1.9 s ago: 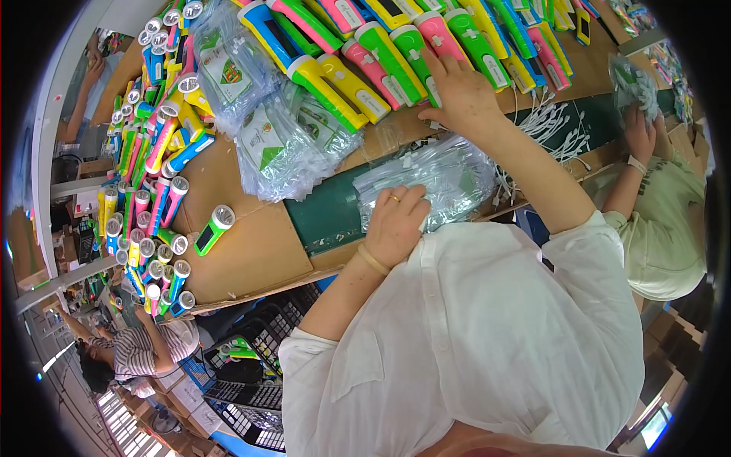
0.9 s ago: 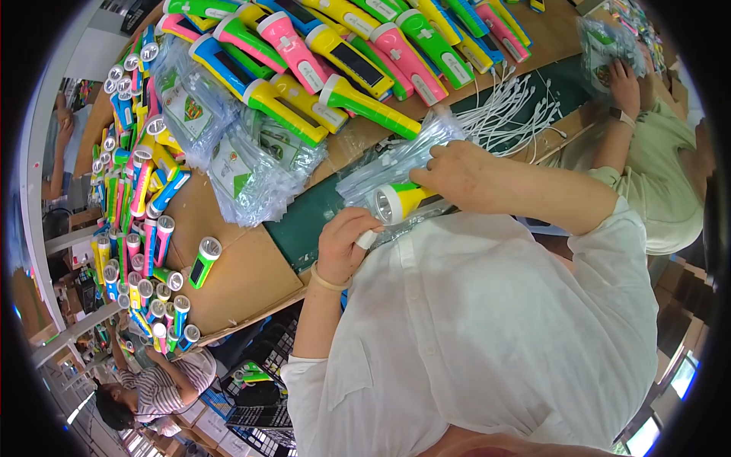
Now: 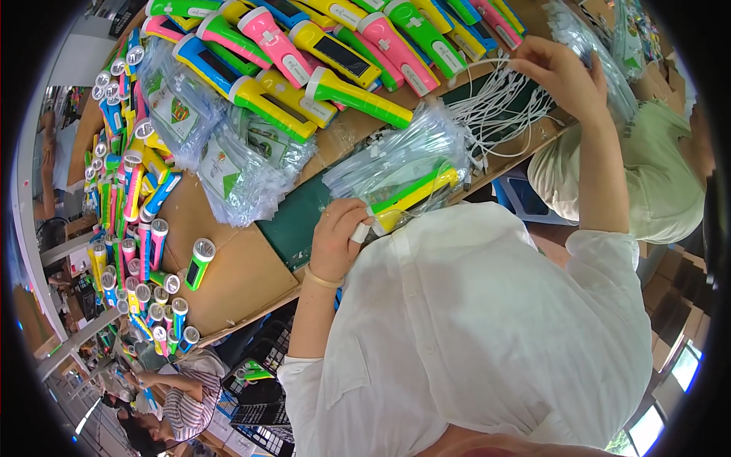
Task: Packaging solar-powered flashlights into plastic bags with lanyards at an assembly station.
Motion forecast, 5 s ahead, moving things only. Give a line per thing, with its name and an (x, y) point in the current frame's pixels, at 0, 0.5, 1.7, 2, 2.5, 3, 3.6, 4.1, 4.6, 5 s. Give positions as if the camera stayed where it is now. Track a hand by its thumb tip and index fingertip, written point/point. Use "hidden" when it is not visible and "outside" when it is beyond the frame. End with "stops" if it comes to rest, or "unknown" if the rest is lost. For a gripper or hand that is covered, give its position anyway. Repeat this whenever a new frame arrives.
green and yellow flashlight: (413, 197) (413, 196) (393, 219) (409, 202) (438, 37) hidden hidden hidden hidden hidden
clear plastic bag: (416, 198) (413, 197) (397, 219) (403, 204) (457, 30) hidden hidden hidden hidden hidden
clear plastic bag: hidden hidden hidden hidden hidden hidden (412, 187) (411, 195) (392, 209) (393, 209)
white cable: (493, 64) (420, 165) hidden hidden hidden hidden hidden hidden hidden hidden
left hand: (368, 221)/(364, 214) (371, 221)/(366, 215) (357, 220)/(354, 212) (342, 218)/(343, 214) (381, 187)/(383, 163) (386, 175)/(382, 162) (388, 184)/(392, 171) (386, 185)/(390, 171) (359, 203)/(360, 192) (362, 204)/(359, 195)
right hand: (511, 66)/(525, 66) (441, 141)/(462, 145) (375, 216)/(376, 209) (437, 172)/(440, 162) (494, 46)/(493, 37) unknown

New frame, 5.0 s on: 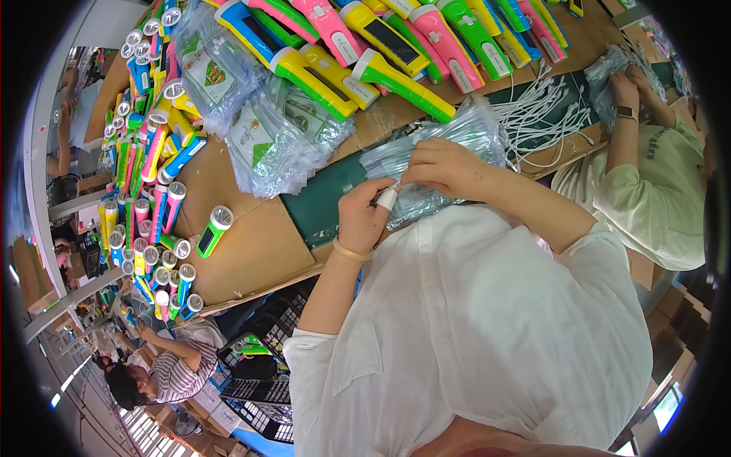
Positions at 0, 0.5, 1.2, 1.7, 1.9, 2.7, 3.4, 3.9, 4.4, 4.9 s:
green and yellow flashlight: (403, 86) (403, 86) (417, 123) (421, 171) (436, 187) (444, 187) (439, 188) (417, 209) (436, 199) (436, 201)
clear plastic bag: (423, 200) (432, 185) (453, 194) (438, 201) (440, 200) (443, 189) (438, 186) (426, 207) (430, 197) (438, 191)
white cable: hidden hidden hidden hidden hidden (558, 99) (459, 175) hidden hidden hidden
left hand: (392, 191)/(391, 182) (389, 200)/(396, 190) (422, 211)/(427, 205) (407, 205)/(407, 196) (408, 212)/(405, 205) (397, 201)/(392, 193) (390, 198)/(383, 183) (383, 200)/(383, 193) (375, 215)/(370, 211) (423, 186)/(419, 175)
right hand: (424, 186)/(409, 181) (456, 171)/(454, 162) (411, 177)/(405, 116) (438, 188)/(425, 156) (459, 189)/(445, 169) (580, 115)/(580, 118) (489, 175)/(502, 175) (402, 202)/(400, 187) (468, 178)/(470, 172) (473, 187)/(469, 180)

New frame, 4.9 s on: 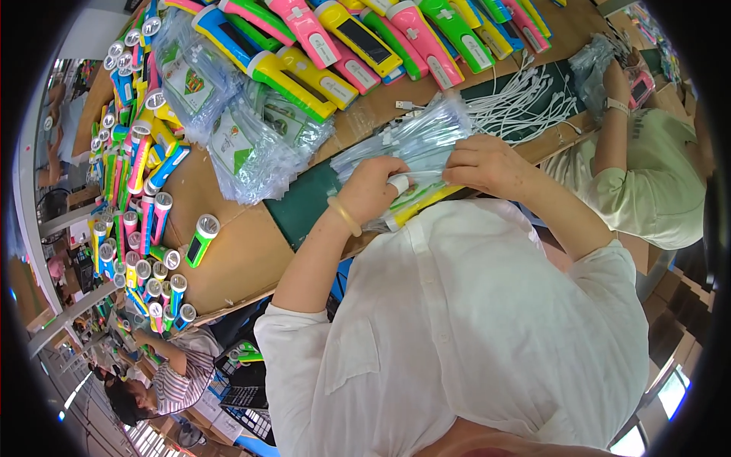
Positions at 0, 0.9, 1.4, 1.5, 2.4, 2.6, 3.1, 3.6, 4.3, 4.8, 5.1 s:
green and yellow flashlight: (457, 32) (457, 32) (457, 32) (457, 32) (457, 32) (457, 32) (449, 21) (410, 115) (415, 187) (423, 173) (424, 172)
clear plastic bag: hidden (420, 169) (426, 190) (426, 193) (415, 193) (417, 175) (430, 182) (432, 194) (426, 195) (425, 179) (425, 178)
white cable: hidden hidden hidden hidden hidden hidden hidden hidden hidden (499, 144) (524, 96)
left hand: (407, 186)/(403, 175) (399, 173)/(397, 167) (411, 181)/(405, 176) (408, 184)/(402, 175) (378, 196)/(379, 185) (366, 205)/(371, 197) (408, 222)/(416, 215) (404, 207)/(407, 198) (385, 206)/(384, 200) (375, 192)/(376, 184) (375, 192)/(372, 183)
right hand: (457, 185)/(453, 178) outside (412, 177)/(409, 168) (410, 180)/(409, 169) (412, 176)/(394, 176) (451, 153)/(437, 147) (462, 60)/(467, 17) (430, 147)/(408, 120) (454, 184)/(431, 171) (515, 146)/(517, 143) (546, 96)/(546, 98)

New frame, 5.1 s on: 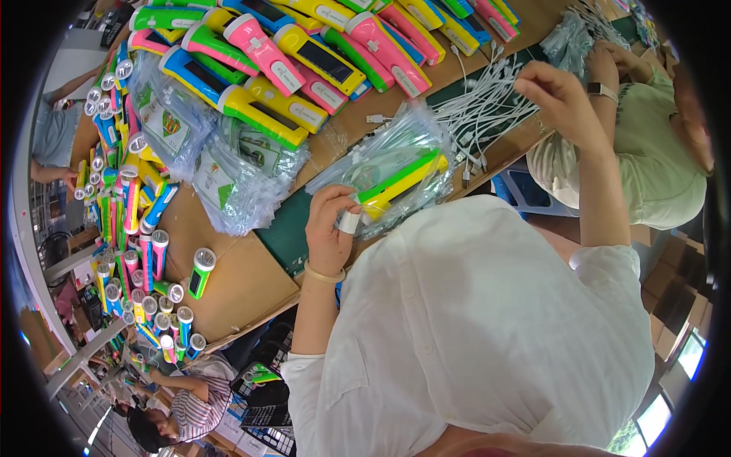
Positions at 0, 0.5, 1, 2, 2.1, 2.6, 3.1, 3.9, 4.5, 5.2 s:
green and yellow flashlight: (402, 183) (401, 186) (376, 195) outside outside hidden hidden hidden hidden hidden
clear plastic bag: (404, 189) (403, 189) (386, 208) outside outside hidden hidden hidden hidden hidden
clear plastic bag: hidden hidden hidden hidden hidden hidden (388, 193) (383, 195) (387, 214) (406, 194)
white cable: (493, 90) (422, 160) hidden hidden hidden hidden hidden hidden hidden hidden
left hand: (357, 209)/(352, 201) (358, 208)/(352, 201) (345, 214)/(340, 205) (360, 177)/(362, 161) (362, 177)/(363, 163) (367, 182)/(366, 170) (353, 199)/(360, 181) (344, 212)/(342, 201) (351, 214)/(348, 205) (378, 231)/(383, 224)
right hand: (516, 86)/(517, 88) (438, 144)/(456, 146) (377, 204)/(359, 177) outside outside (414, 66)/(400, 53) (393, 174)/(387, 167) (393, 169)/(386, 164) (380, 204)/(371, 201) (404, 76)/(402, 21)

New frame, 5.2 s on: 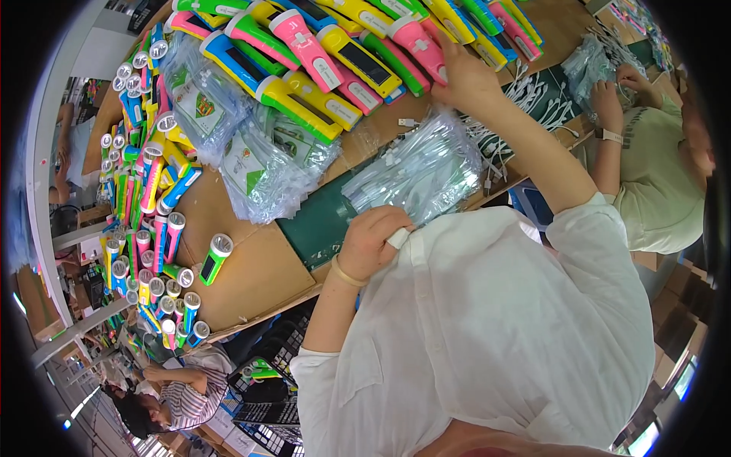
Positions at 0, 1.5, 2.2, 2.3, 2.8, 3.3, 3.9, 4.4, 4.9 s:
pink and yellow flashlight: (421, 49) (432, 189) (427, 192) (426, 192) (410, 203) (393, 221) (417, 204) (452, 56) hidden
clear plastic bag: (432, 197) (432, 195) (428, 196) (427, 196) (422, 209) (401, 226) (412, 205) (459, 55) hidden
white cable: hidden (482, 122) (472, 83) (457, 97) (401, 189) (409, 197) (417, 205) hidden hidden
left hand: (401, 230)/(407, 223) (389, 212)/(389, 203) (387, 215)/(380, 210) (387, 215)/(380, 210) (390, 217)/(383, 208) (372, 221)/(371, 210) (362, 223)/(361, 216) (394, 189)/(396, 176) (393, 188)/(395, 177)
right hand: (435, 85)/(436, 33) (485, 113)/(483, 110) (549, 79)/(553, 95) (541, 86)/(545, 100) (422, 190)/(430, 184) (392, 219)/(382, 197) (439, 188)/(443, 177) (507, 64)/(500, 63) outside

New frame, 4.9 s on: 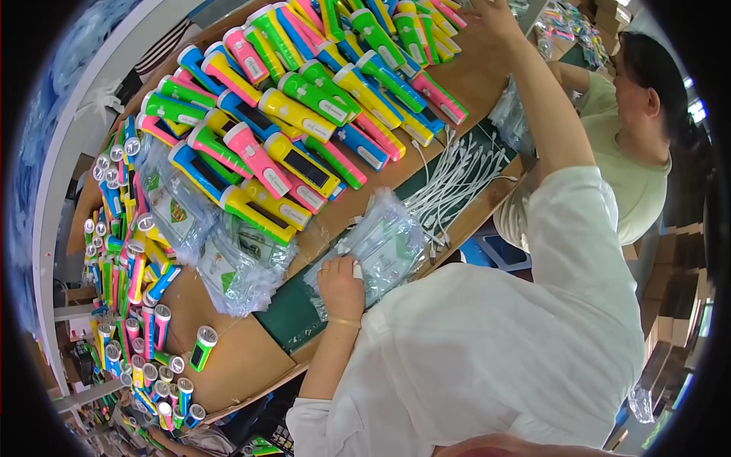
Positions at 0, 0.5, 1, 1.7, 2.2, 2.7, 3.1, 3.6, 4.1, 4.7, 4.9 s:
green and yellow flashlight: (257, 215) (257, 215) (257, 215) (257, 215) (259, 226) (364, 263) (381, 277) (391, 269) (390, 269) stops
clear plastic bag: hidden (383, 281) (369, 293) (388, 277) (386, 278) (391, 285) (390, 285) (392, 272) (391, 272) (392, 274) (386, 275)
white cable: hidden hidden hidden hidden hidden hidden hidden (429, 192) (426, 146) (397, 245) (389, 253)
left hand: (351, 274)/(350, 264) (363, 280)/(362, 269) (342, 298)/(339, 290) (371, 300)/(375, 296) (380, 305)/(380, 300) (367, 303)/(366, 297) (373, 301)/(370, 296) (355, 294)/(350, 287) (364, 302)/(360, 296) (366, 301)/(360, 294) (352, 300)/(337, 284)
right hand: outside (376, 274)/(370, 267) (368, 281)/(352, 285) (273, 227)/(271, 208) (250, 242)/(258, 210) (377, 278)/(359, 251) (406, 273)/(386, 261) (429, 188)/(427, 184) (451, 144)/(449, 143) (412, 238)/(432, 232) (404, 245)/(422, 236)

